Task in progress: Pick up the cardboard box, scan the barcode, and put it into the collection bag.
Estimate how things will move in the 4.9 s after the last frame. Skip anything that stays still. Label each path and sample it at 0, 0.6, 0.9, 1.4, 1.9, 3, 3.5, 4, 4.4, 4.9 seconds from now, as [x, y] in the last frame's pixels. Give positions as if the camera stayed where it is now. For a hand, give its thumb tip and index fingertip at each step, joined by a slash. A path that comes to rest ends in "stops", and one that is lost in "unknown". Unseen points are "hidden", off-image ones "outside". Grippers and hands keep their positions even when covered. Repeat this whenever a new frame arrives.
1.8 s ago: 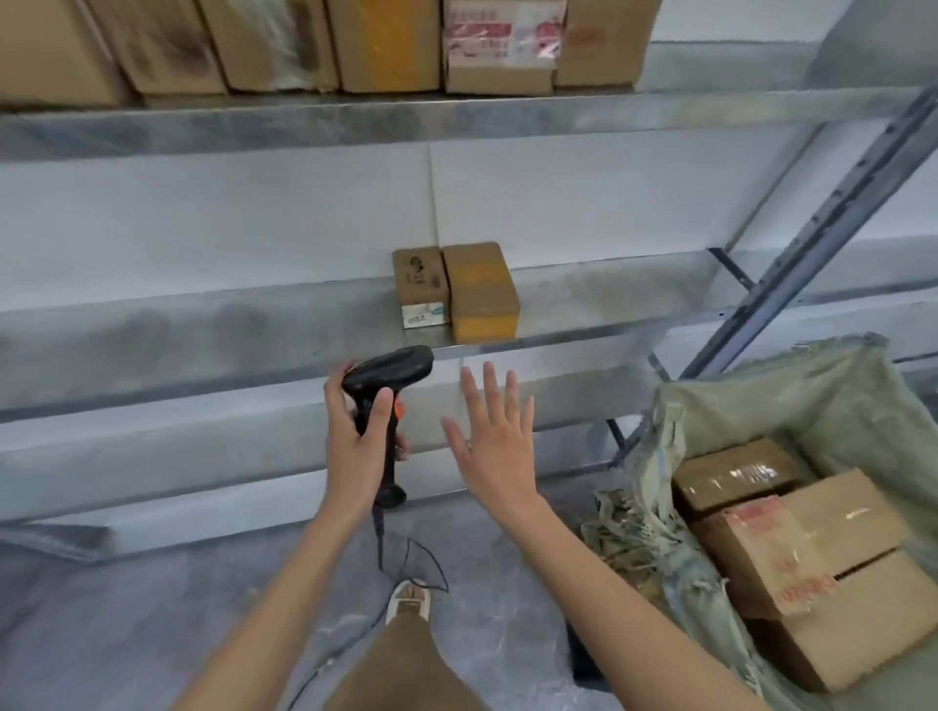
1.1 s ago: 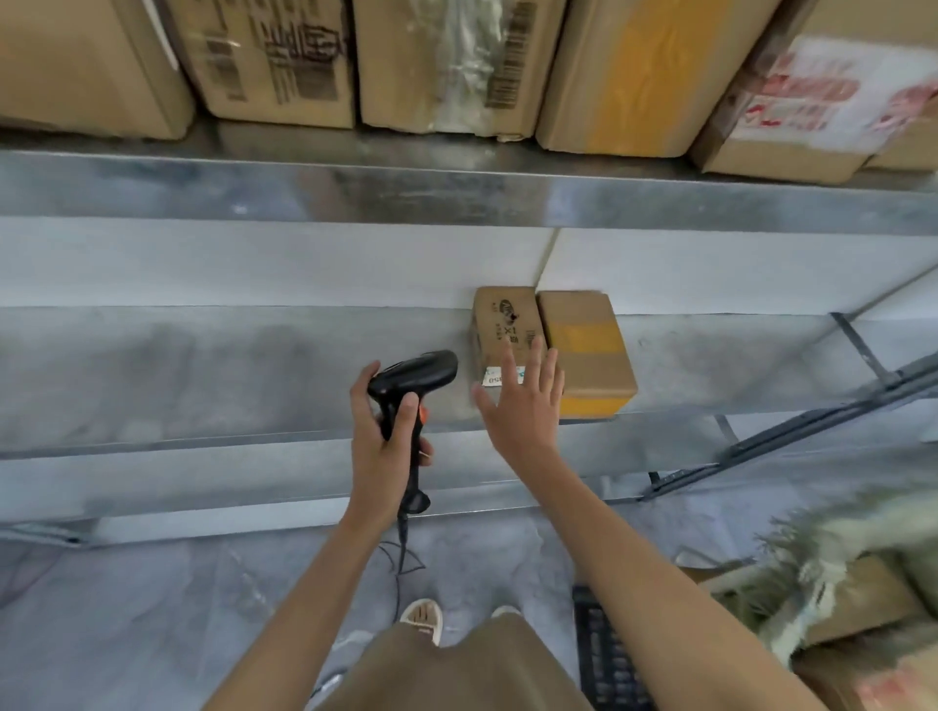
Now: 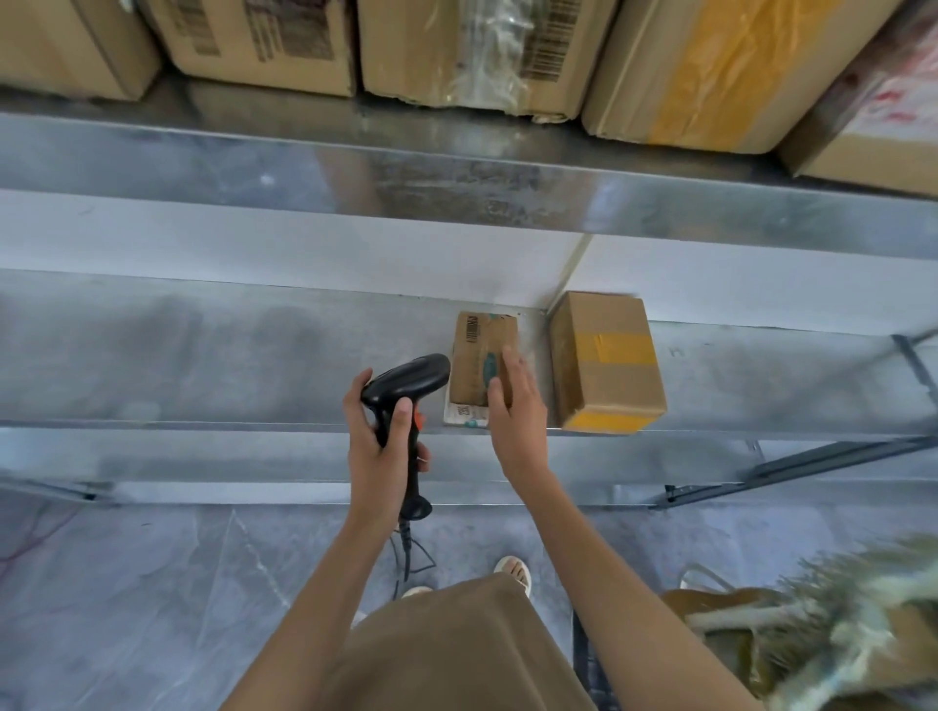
black handheld barcode scanner: [397, 409] [371, 416] [375, 415] [386, 400] [386, 411] [407, 415] [422, 416] [755, 513] outside outside
small cardboard box with black print and white label: [482, 367] [487, 363] [488, 375] [480, 380] [485, 391] [554, 350] [579, 373] [818, 570] outside outside
left hand: [403, 398]/[378, 368] [377, 404]/[351, 375] [383, 403]/[352, 370] [383, 390]/[350, 359] [390, 402]/[357, 364] [420, 420]/[397, 359] [439, 419]/[415, 353] [767, 516]/[781, 454] outside outside
right hand: [495, 379]/[506, 343] [467, 364]/[497, 324] [496, 381]/[529, 342] [433, 433]/[532, 356] [437, 442]/[522, 360] [482, 394]/[560, 338] [510, 411]/[602, 364] [754, 578]/[908, 600] outside outside

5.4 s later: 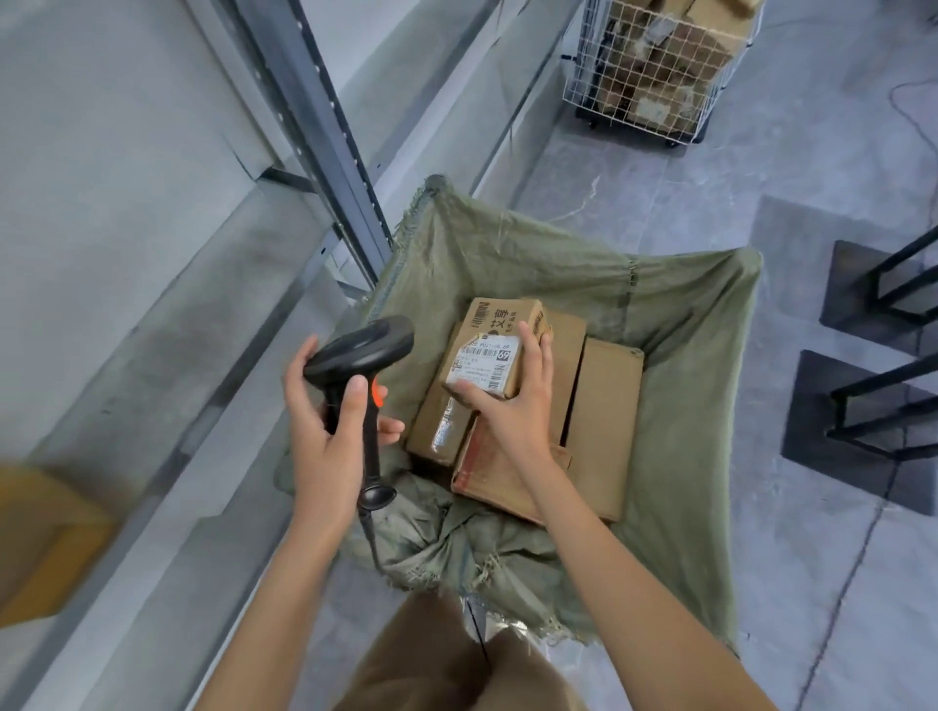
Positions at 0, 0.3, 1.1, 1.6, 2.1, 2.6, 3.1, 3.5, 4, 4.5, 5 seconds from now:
black handheld barcode scanner: [352, 383] [336, 332] [327, 329] [58, 553] outside outside outside outside outside outside outside
small cardboard box with black print and white label: [495, 346] [475, 304] [480, 320] stops
cardboard box with yellow tape: [47, 545] [47, 545] [47, 545] [47, 545] [47, 545] [23, 518] [34, 531] [54, 508] outside outside outside
left hand: [356, 371]/[321, 333] [341, 328]/[313, 290] [328, 326]/[306, 290] [73, 534]/outside outside outside outside outside outside outside outside
right hand: [451, 384]/[515, 319] [437, 320]/[497, 275] [450, 331]/[491, 299] [328, 379]/[344, 315] outside outside outside outside outside outside outside

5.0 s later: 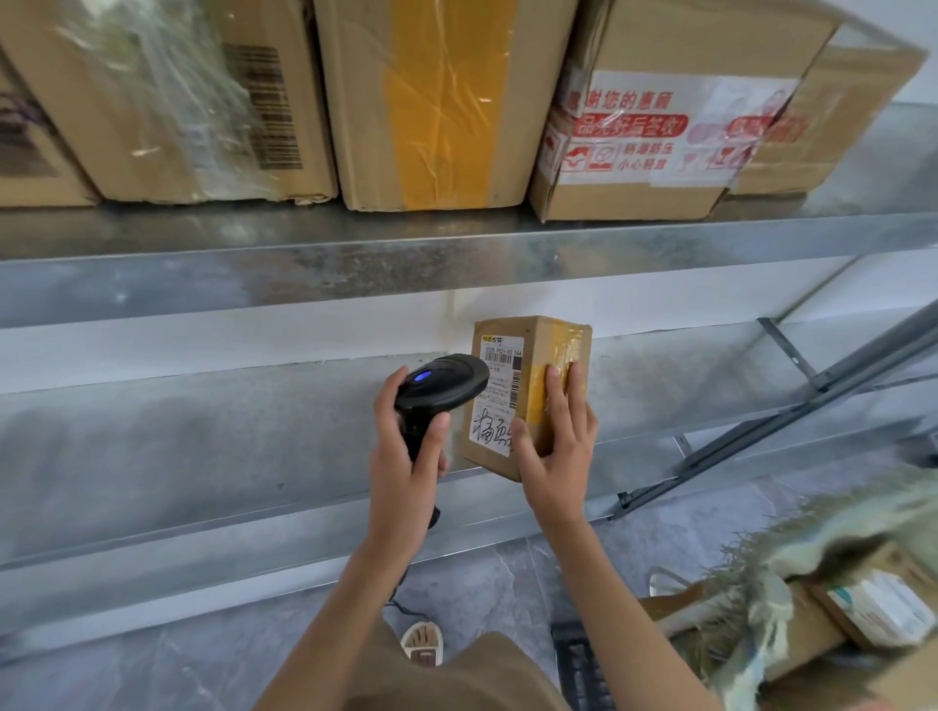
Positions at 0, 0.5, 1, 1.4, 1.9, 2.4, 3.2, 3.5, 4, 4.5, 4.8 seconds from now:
black handheld barcode scanner: [428, 409] [448, 412] [726, 397] [875, 513] [813, 533] [728, 561] hidden hidden hidden hidden hidden
cardboard box with yellow tape: [528, 394] [550, 401] [826, 463] [919, 652] [782, 600] [790, 596] [790, 596] hidden hidden hidden hidden
left hand: [440, 413]/[420, 375] [463, 414]/[436, 369] [734, 401]/[744, 345] [873, 516]/[901, 467] [822, 535]/[826, 486] [741, 571]/[727, 510] unknown
right hand: [518, 418]/[556, 367] [548, 426]/[590, 373] [905, 508]/outside outside [801, 593]/[852, 602] [838, 603]/[889, 602] outside outside unknown

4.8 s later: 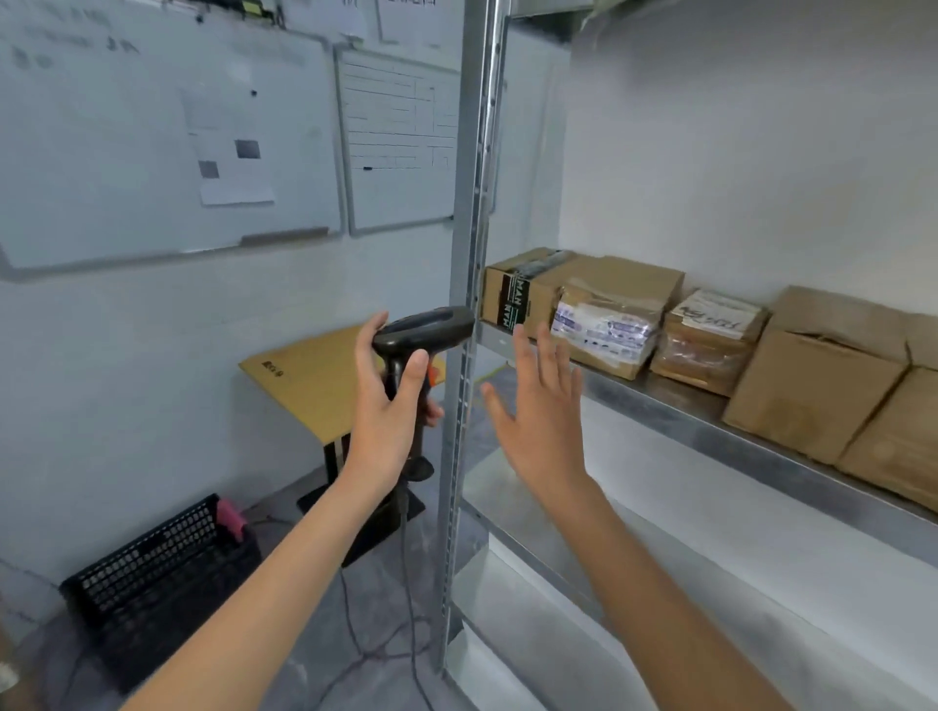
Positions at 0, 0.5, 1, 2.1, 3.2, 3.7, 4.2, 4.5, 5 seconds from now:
black handheld barcode scanner: [410, 359] [444, 296] [433, 264] [418, 288] [413, 371] [415, 421] [418, 431] [408, 414] [410, 424]
COOLMAN cardboard box with black tape: [523, 287] [523, 287] [524, 268] [512, 277] [473, 406] [480, 453] [475, 460] [488, 473] [513, 494]
left hand: [420, 348]/[388, 311] [449, 286]/[428, 257] [433, 257]/[425, 230] [418, 282]/[414, 258] [410, 356]/[420, 339] [411, 409]/[420, 389] [415, 422]/[424, 400] [415, 417]/[414, 386] [413, 435]/[418, 400]
right hand: [487, 379]/[520, 322] [483, 284]/[508, 223] [478, 286]/[519, 266] [467, 301]/[502, 297] [428, 424]/[500, 412] [437, 446]/[509, 449] [467, 467]/[515, 443] [470, 479]/[523, 459] [487, 500]/[539, 481]

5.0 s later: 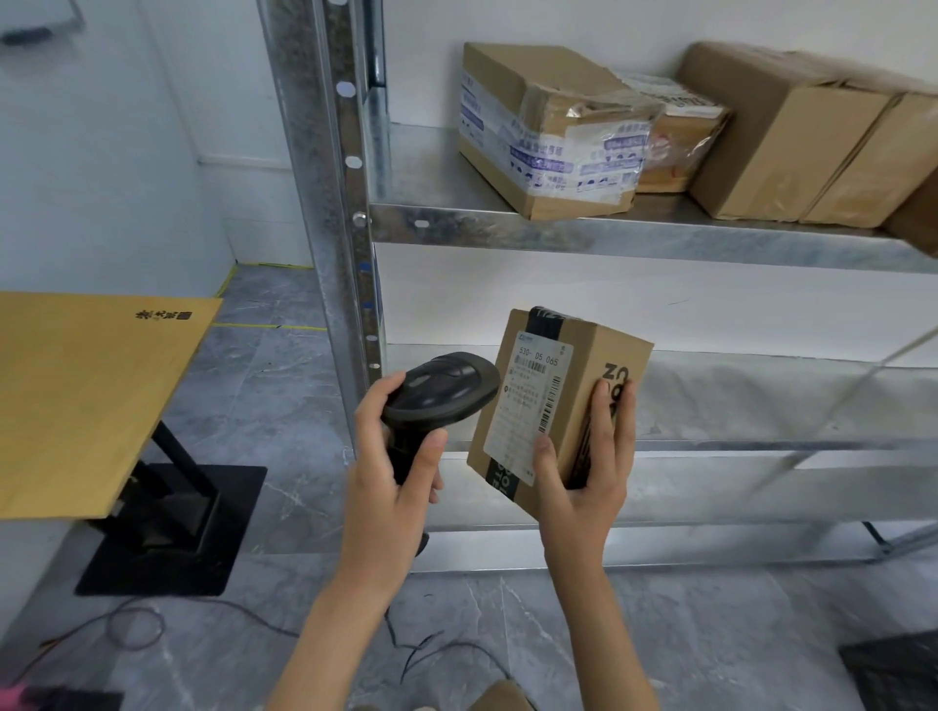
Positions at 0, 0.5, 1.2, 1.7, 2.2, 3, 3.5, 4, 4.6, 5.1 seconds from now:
black handheld barcode scanner: [427, 424] [442, 425] [563, 408] [786, 408] outside outside outside outside outside outside
COOLMAN cardboard box with black tape: [558, 412] [556, 412] [658, 431] [908, 522] outside outside outside outside outside outside
left hand: [442, 435]/[413, 381] [463, 434]/[435, 380] [581, 418]/[556, 363] [795, 421]/[795, 369] outside outside outside outside outside outside
right hand: [546, 439]/[602, 381] [544, 439]/[600, 380] [651, 450]/[713, 403] [925, 537]/outside outside outside outside outside outside outside

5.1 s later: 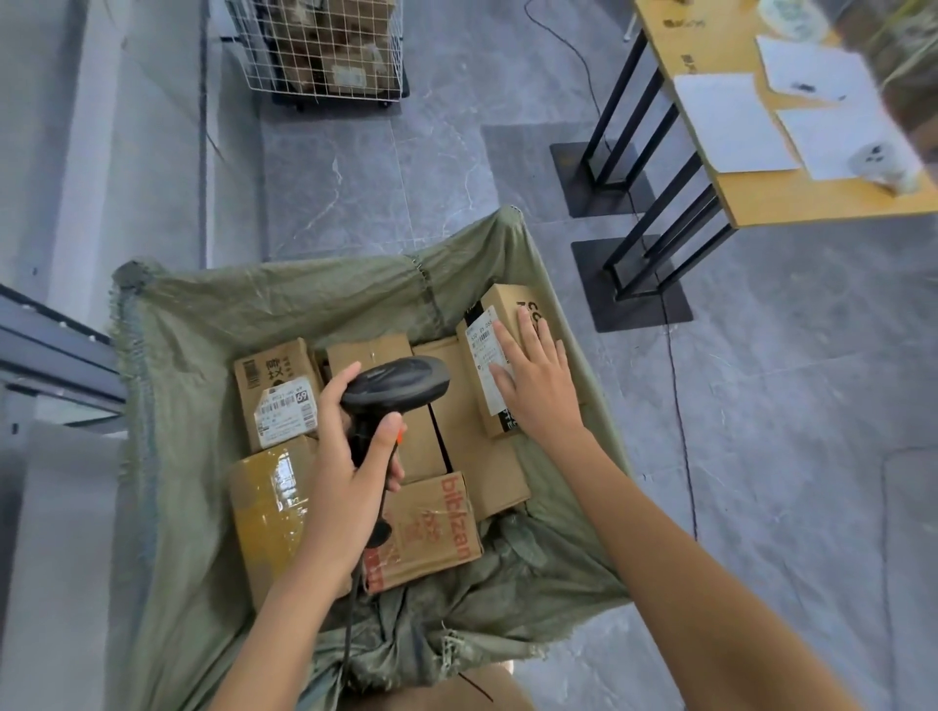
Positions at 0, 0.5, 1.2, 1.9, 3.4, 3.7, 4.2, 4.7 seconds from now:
black handheld barcode scanner: [381, 416] [366, 423] outside hidden hidden hidden hidden hidden
left hand: [398, 417]/[369, 367] [382, 421]/[350, 370] outside unknown
right hand: [497, 363]/[503, 319] [481, 358]/[489, 307] [380, 608]/[319, 545] unknown

